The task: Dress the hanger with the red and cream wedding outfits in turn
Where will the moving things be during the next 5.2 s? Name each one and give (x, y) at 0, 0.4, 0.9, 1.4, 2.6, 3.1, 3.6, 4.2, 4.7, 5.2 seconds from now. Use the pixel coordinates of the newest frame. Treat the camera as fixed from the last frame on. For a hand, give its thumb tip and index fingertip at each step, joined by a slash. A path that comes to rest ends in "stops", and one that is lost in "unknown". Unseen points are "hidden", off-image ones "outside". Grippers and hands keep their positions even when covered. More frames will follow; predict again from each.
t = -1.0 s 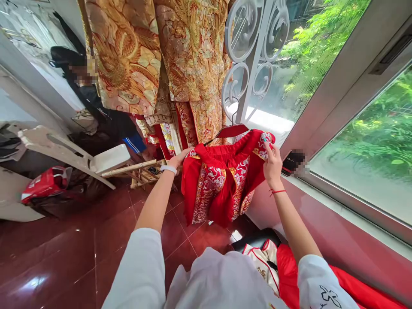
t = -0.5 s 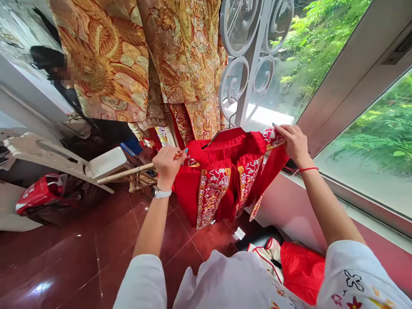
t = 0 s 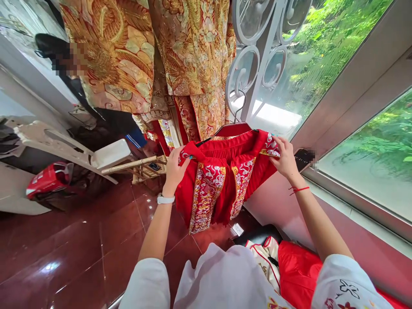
red embroidered skirt: (222, 176) (225, 176) (225, 183) (226, 199) (226, 194) (226, 188) (225, 183) (226, 190) (227, 194) (230, 197)
left hand: (189, 156)/(186, 147) (186, 164)/(182, 156) (183, 180)/(185, 174) (249, 246)/(249, 247) unknown
right hand: (270, 156)/(273, 135) (232, 173)/(232, 167) (243, 180)/(249, 190) (236, 212)/(241, 219) (221, 171)/(231, 176) (218, 169)/(227, 175) (221, 171)/(231, 176) (226, 175)/(234, 180) (225, 174)/(232, 182) (228, 154)/(234, 159)

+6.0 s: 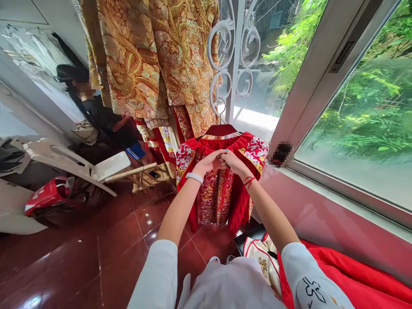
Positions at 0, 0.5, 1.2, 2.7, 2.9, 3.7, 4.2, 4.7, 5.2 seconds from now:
left hand: (228, 152)/(222, 158) (230, 149)/(226, 152) (231, 148)/(223, 152) (223, 170)/(224, 164) (215, 168)/(219, 171) (218, 168)/(216, 178) (218, 171)/(213, 180) (215, 165)/(217, 173) (215, 163)/(223, 156)
right hand: (215, 159)/(224, 158) (225, 174)/(227, 178) (274, 151)/(266, 136) (210, 157)/(214, 163) unknown

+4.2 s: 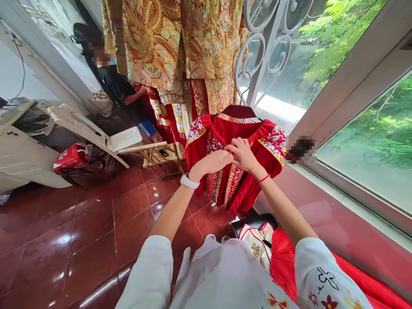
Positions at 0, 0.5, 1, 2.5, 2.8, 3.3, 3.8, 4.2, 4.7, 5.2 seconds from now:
red embroidered skirt: (232, 165) (231, 166) (232, 167) (229, 162) (230, 162) (233, 161) (231, 154) (230, 156) (228, 159) (230, 154)
left hand: (231, 157)/(224, 165) (228, 151)/(229, 159) (229, 148)/(239, 142) (151, 149)/(146, 144) (178, 159)/(176, 151) (223, 141)/(226, 141) (214, 125)/(209, 130) (223, 142)/(215, 145) (231, 137)/(233, 138) (230, 124)/(220, 131)
right hand: (227, 154)/(223, 152) (235, 151)/(225, 148) (236, 150)/(232, 154) (260, 144)/(255, 143) (258, 149)/(249, 146) (250, 146)/(248, 148) (267, 126)/(265, 133) (262, 146)/(256, 147) (246, 135)/(249, 143) (256, 128)/(267, 139)

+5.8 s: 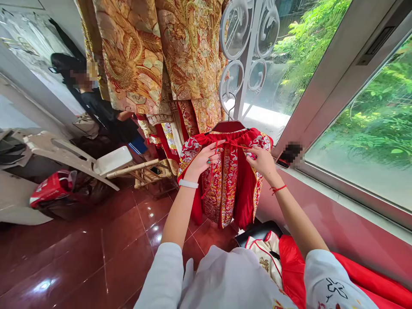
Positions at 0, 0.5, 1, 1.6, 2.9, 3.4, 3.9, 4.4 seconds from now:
left hand: (220, 152)/(225, 144) (224, 147)/(226, 141) (225, 149)/(228, 144) (214, 143)/(219, 144) (217, 148)/(223, 140) (245, 128)/(250, 129) (242, 128)/(246, 133) (237, 132)/(245, 128)
right hand: (248, 156)/(244, 155) (229, 138)/(227, 142) (224, 147)/(221, 150) (240, 141)/(233, 145) (255, 154)/(263, 143) (274, 146)/(274, 153) (265, 141)/(262, 138) (260, 144)/(255, 141)

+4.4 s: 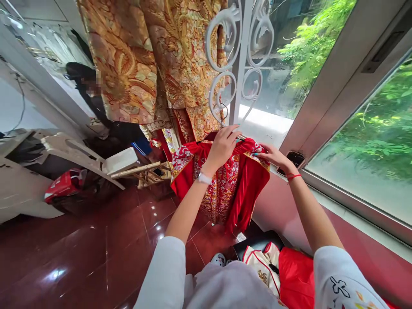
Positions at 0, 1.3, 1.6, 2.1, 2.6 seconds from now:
left hand: (230, 143)/(239, 138) (197, 175)/(198, 176) (187, 161)/(191, 157) (197, 137)/(192, 143) (195, 143)/(192, 141)
right hand: (256, 154)/(252, 149) (230, 135)/(226, 130) (242, 142)/(241, 134) (250, 137)/(251, 140) (249, 150)/(247, 145)

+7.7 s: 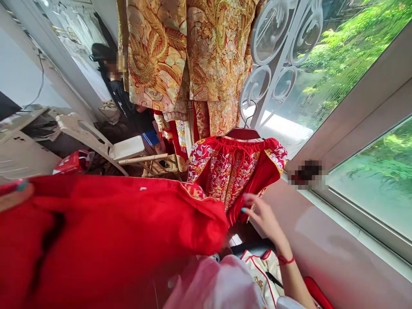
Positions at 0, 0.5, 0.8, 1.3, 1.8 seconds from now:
red embroidered skirt: (233, 173) (227, 180) (238, 184) (240, 195) (229, 186)
dark red wooden hanger: (243, 134) (239, 136) (246, 139) (251, 140) (241, 138)
plain red garment: hidden (122, 204) (169, 183) (177, 183) (180, 177)
right hand: (247, 207)/(245, 200) (264, 155)/(260, 149) (280, 162)/(269, 158) (288, 163)/(274, 158) (270, 164)/(261, 156)

